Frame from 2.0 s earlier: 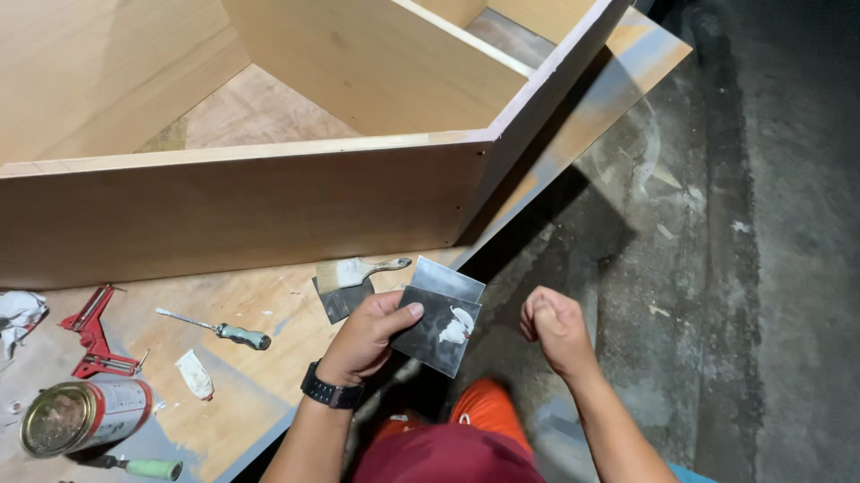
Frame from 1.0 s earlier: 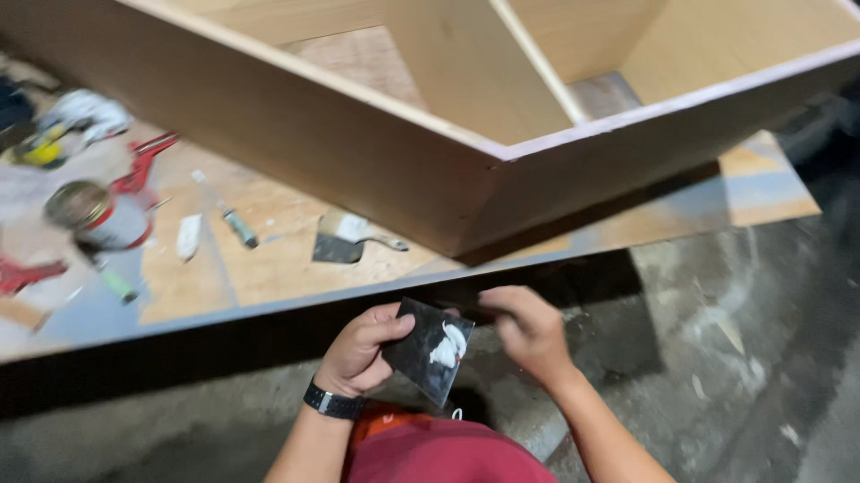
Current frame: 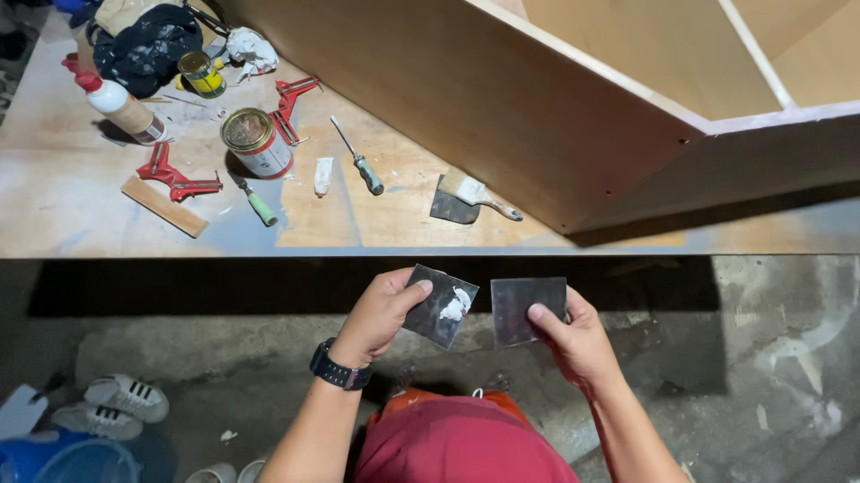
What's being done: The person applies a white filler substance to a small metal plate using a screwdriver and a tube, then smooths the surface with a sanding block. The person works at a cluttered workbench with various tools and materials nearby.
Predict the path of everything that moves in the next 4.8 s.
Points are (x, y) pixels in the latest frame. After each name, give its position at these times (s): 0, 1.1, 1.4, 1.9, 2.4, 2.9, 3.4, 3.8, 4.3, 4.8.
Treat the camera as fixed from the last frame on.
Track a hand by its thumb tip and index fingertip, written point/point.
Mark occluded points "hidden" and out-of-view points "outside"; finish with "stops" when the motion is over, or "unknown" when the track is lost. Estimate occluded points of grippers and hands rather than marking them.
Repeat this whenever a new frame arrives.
square metal plate with white filler: (439, 306) (405, 327) (403, 331) (405, 322) (406, 318) (401, 275) (420, 281) (432, 286) (441, 297) (452, 318)
thin rectangular metal scraper plate: (528, 311) (468, 324) (458, 323) (459, 325) (450, 323) (465, 312) (453, 312) (471, 309) (479, 299) (529, 299)
left hand: (433, 284)/(443, 286) (401, 302)/(410, 307) (405, 303)/(412, 310) (401, 300)/(409, 306) (404, 297)/(413, 300) (383, 250)/(390, 245) (411, 276)/(413, 262) (422, 276)/(422, 260) (430, 279)/(429, 262) (442, 295)/(451, 280)
right hand: (529, 308)/(536, 297) (470, 323)/(470, 301) (466, 324)/(460, 306) (466, 325)/(460, 309) (455, 323)/(448, 311) (468, 321)/(460, 295) (451, 352)/(439, 325) (482, 330)/(459, 306) (487, 320)/(462, 296) (538, 282)/(534, 247)

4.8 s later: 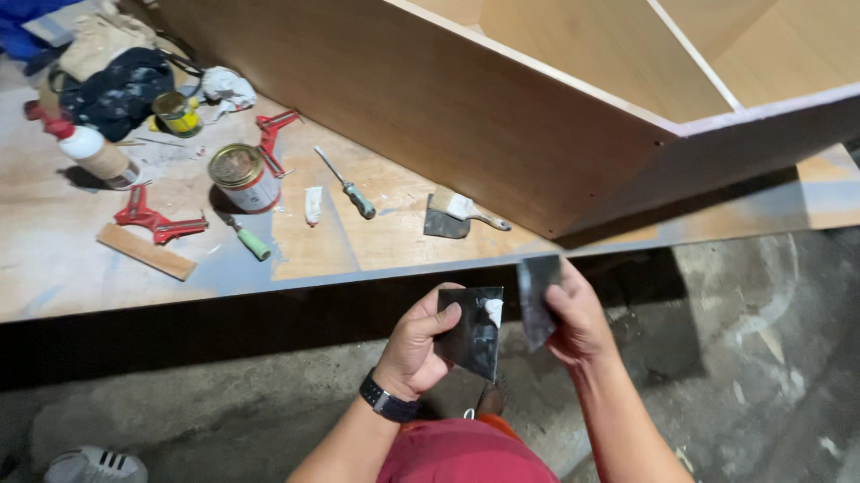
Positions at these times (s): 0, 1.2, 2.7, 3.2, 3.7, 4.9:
square metal plate with white filler: (470, 329) (444, 326) (441, 342) (432, 342) (434, 344) (435, 350)
thin rectangular metal scraper plate: (540, 302) (521, 311) (491, 341) (484, 340) (493, 340) (485, 345)
left hand: (459, 308)/(464, 293) (439, 304)/(446, 289) (438, 324)/(443, 316) (431, 324)/(437, 315) (428, 323)/(435, 315) (436, 331)/(438, 326)
right hand: (548, 284)/(537, 253) (521, 309)/(516, 296) (508, 349)/(469, 345) (489, 357)/(461, 347) (494, 362)/(472, 348) (491, 361)/(461, 357)

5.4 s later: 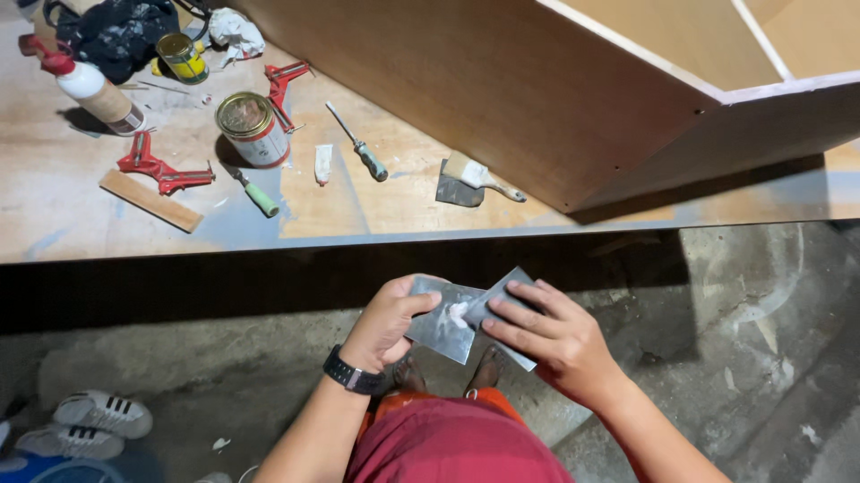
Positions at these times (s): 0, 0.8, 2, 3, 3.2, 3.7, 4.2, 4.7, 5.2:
square metal plate with white filler: (443, 318) (441, 312) (451, 302) (456, 300) (449, 302) (445, 306) (423, 270) (458, 288) (466, 301)
thin rectangular metal scraper plate: (509, 317) (496, 314) (502, 303) (508, 288) (492, 289) (480, 299) (510, 283) (505, 305) (522, 289)
left hand: (442, 297)/(449, 290) (439, 289)/(448, 281) (446, 277)/(452, 262) (446, 272)/(463, 268) (439, 273)/(456, 269) (434, 277)/(451, 274) (407, 240)/(415, 231) (446, 272)/(453, 262) (449, 269)/(459, 258)
right hand: (510, 340)/(486, 326) (502, 331)/(473, 323) (521, 316)/(476, 309) (507, 286)/(494, 278) (495, 288)/(479, 283) (483, 298)/(475, 300) (522, 287)/(501, 272) (492, 342)/(490, 308) (542, 309)/(510, 269)

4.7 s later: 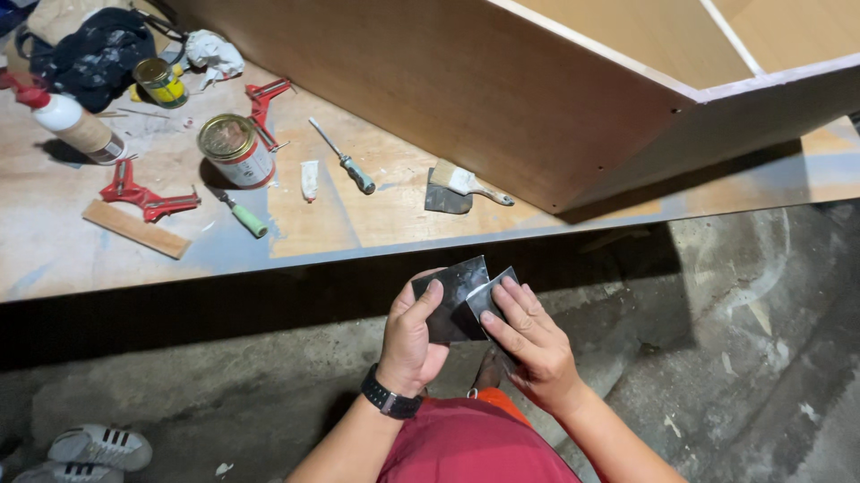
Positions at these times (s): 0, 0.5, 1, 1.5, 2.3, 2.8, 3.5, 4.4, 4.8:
square metal plate with white filler: (451, 299) (459, 312) (459, 320) (441, 307) (457, 323) (458, 330) (453, 322) stops
thin rectangular metal scraper plate: (499, 314) (515, 295) (518, 319) (553, 309) (531, 307) (524, 322) (507, 326) (511, 327) (510, 321)
left hand: (438, 284)/(445, 273) (441, 281)/(450, 269) (441, 286)/(452, 278) (425, 277)/(431, 269) (453, 293)/(459, 288) (454, 301)/(460, 297) (443, 294)/(448, 287) (446, 302)/(450, 305) (451, 300)/(454, 304)
right hand: (488, 352)/(484, 318) (536, 313)/(501, 276) (509, 314)/(512, 298) (546, 298)/(551, 280) (532, 307)/(529, 296) (518, 322)/(518, 315) (524, 334)/(493, 321) (523, 342)/(488, 333) (531, 329)/(486, 327)

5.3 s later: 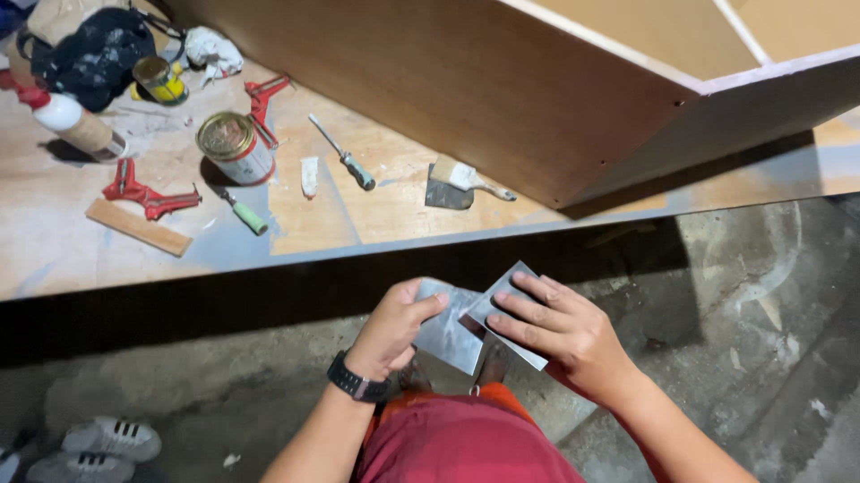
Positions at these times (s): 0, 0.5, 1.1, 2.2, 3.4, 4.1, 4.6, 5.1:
square metal plate with white filler: (450, 325) (448, 323) (453, 329) (450, 329) (447, 309) stops
thin rectangular metal scraper plate: (512, 314) (506, 321) (509, 322) (509, 322) (510, 314) (524, 304) (534, 292) (514, 286)
left hand: (449, 295)/(452, 302) (445, 294)/(447, 297) (455, 301)/(456, 306) (450, 300)/(452, 292) (437, 283)/(441, 272) (445, 289)/(454, 277) stops
right hand: (523, 332)/(493, 321) (520, 335)/(484, 329) (524, 334)/(489, 327) (526, 336)/(487, 329) (526, 329)/(484, 320) (543, 317)/(509, 293) (537, 294)/(521, 282) (512, 284)/(501, 279)

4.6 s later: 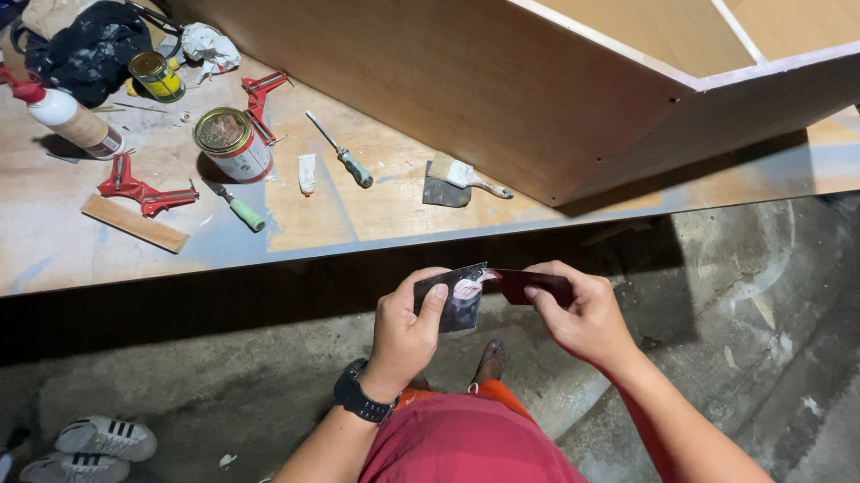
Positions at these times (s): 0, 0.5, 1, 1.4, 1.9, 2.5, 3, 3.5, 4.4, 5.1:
square metal plate with white filler: (450, 298) (448, 301) (429, 273) (438, 271) (463, 289) (449, 295) (457, 302) (454, 309) (453, 286) (478, 314)
thin rectangular metal scraper plate: (529, 287) (510, 281) (483, 326) (484, 306) (517, 273) (546, 285) (544, 283) (526, 297) (501, 308) (570, 283)
left hand: (439, 287)/(450, 273) (439, 277)/(454, 270) (412, 249)/(421, 241) (421, 258)/(428, 248) (442, 261)/(450, 250) (431, 263)/(440, 258) (448, 270)/(456, 265) (451, 280)/(459, 278) (436, 272)/(443, 264) (464, 277)/(473, 271)
right hand: (532, 289)/(517, 277) (508, 279)/(496, 274) (491, 325)/(481, 325) (481, 369)/(474, 309) (523, 324)/(502, 263) (545, 287)/(553, 272) (547, 275)/(541, 264) (531, 293)/(526, 279) (512, 344)/(488, 316) (575, 279)/(567, 260)

